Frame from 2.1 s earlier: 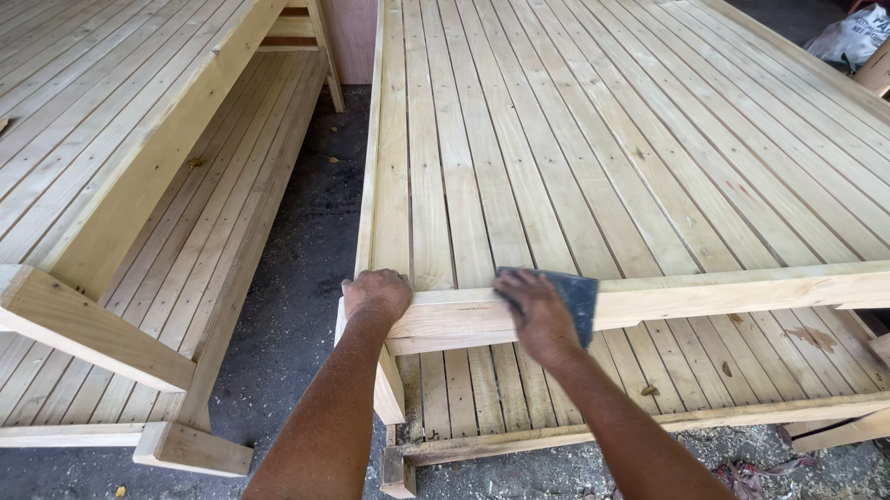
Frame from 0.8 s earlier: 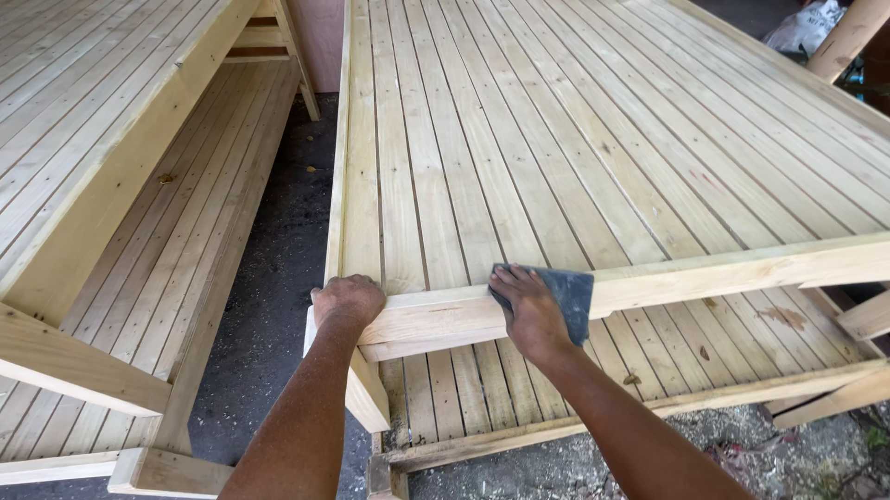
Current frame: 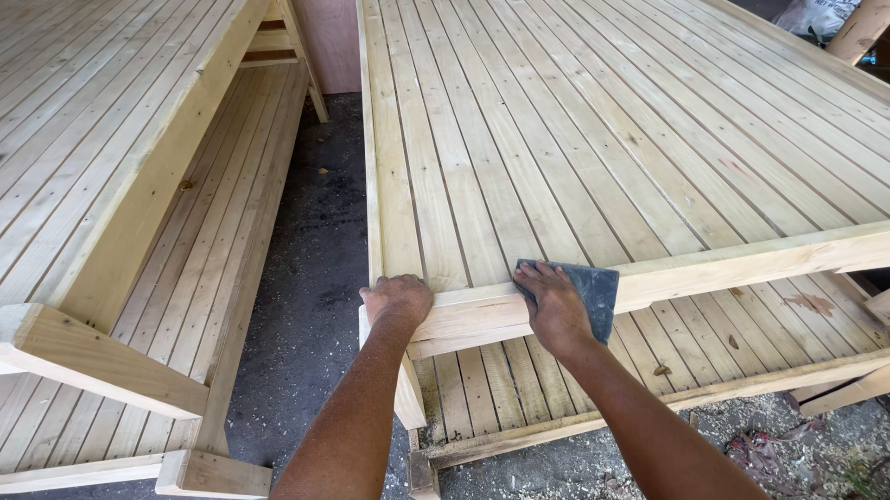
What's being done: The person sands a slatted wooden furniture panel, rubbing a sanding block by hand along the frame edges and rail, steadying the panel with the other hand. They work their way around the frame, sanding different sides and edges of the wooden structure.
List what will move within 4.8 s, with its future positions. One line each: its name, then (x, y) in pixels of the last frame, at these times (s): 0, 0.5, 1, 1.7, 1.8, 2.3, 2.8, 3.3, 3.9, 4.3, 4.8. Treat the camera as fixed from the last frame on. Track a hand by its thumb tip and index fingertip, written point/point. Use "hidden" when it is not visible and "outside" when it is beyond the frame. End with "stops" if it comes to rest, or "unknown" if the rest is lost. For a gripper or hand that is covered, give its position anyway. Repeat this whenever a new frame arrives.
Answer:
dark gray folded sandpaper: (584, 293) (565, 307) (493, 294) (480, 300) (467, 298) (548, 293) (535, 289) (507, 283) (512, 283) (513, 284) (554, 287)
left hand: (417, 291)/(408, 291) (397, 284)/(397, 279) (384, 291)/(389, 280) (383, 286)/(391, 276) (384, 286)/(390, 276) (382, 282)/(389, 278) (381, 281)/(383, 277) (379, 278)/(383, 278) (379, 272)/(381, 274) (378, 282)/(387, 279) (386, 279)/(392, 277)
right hand: (524, 298)/(518, 277) (503, 309)/(490, 282) (453, 317)/(432, 293) (433, 338)/(400, 303) (428, 336)/(403, 305) (521, 339)/(486, 298) (513, 320)/(472, 305) (488, 313)/(445, 309) (489, 324)/(448, 308) (482, 331)/(441, 304) (498, 297)/(489, 276)

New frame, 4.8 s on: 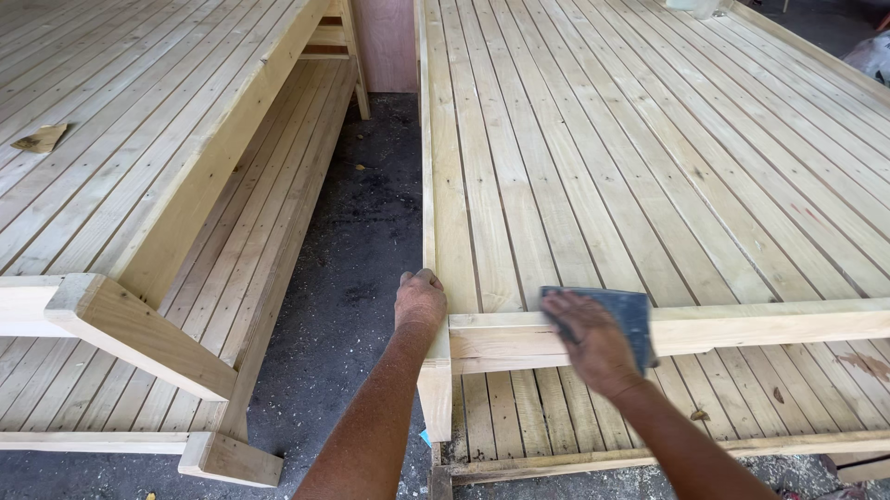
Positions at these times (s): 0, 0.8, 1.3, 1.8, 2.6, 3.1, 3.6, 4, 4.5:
dark gray folded sandpaper: (612, 319) (549, 337) (537, 324) (520, 330) (544, 353) (567, 379) (582, 385) (605, 388) (640, 382)
left hand: (433, 289)/(438, 288) (457, 299)/(460, 284) (459, 306)/(459, 272) (457, 288)/(476, 258) (491, 308)/(506, 277) (535, 331)/(561, 304) (589, 339)/(615, 318) (619, 339)/(645, 318) (637, 336)/(662, 312)
right hand: (550, 323)/(541, 299) (494, 335)/(495, 311) (469, 318)/(480, 331) (459, 323)/(473, 339) (555, 343)/(587, 332) (577, 367)/(593, 360) (591, 375)/(595, 366) (616, 375)/(632, 370) (653, 367)/(671, 362)

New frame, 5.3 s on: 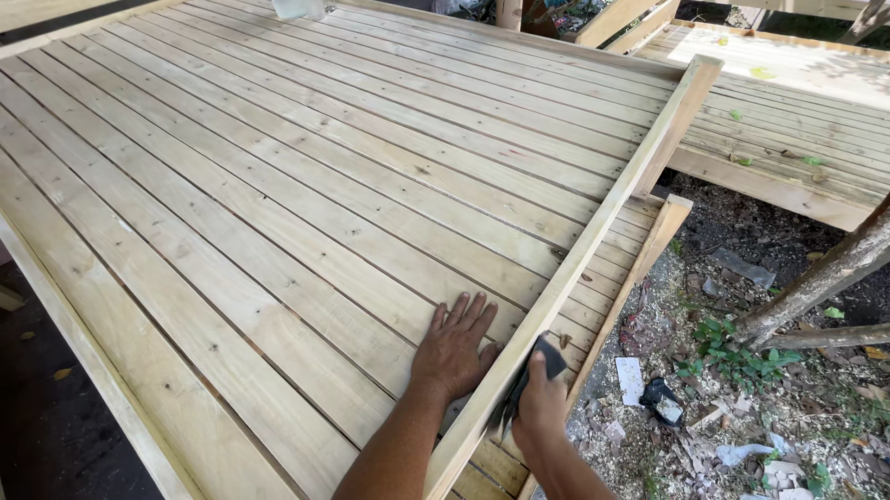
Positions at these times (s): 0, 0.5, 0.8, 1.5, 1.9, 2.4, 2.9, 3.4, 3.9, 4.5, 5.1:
dark gray folded sandpaper: (540, 368) (542, 364) (555, 346) (564, 331) (569, 330) (581, 304) (581, 301) (576, 293) (584, 279) (586, 281) (607, 239)
left hand: (500, 348)/(492, 305) (500, 344)/(491, 302) (504, 346)/(492, 306) (504, 346)/(494, 303) (506, 347)/(496, 301) (511, 343)/(504, 300) (510, 342)/(503, 298) (507, 343)/(503, 298) (534, 293)/(522, 255) (549, 254)/(528, 220) (548, 250)/(527, 219)
right hand: (545, 342)/(531, 340) (549, 337)/(541, 328) (559, 327)/(545, 329) (568, 315)/(560, 307) (569, 310)/(573, 293) (575, 298)/(568, 289) (573, 298)/(566, 298) (568, 289)/(556, 287) (586, 271)/(573, 273) (589, 266)/(583, 257) (613, 221)/(599, 227)

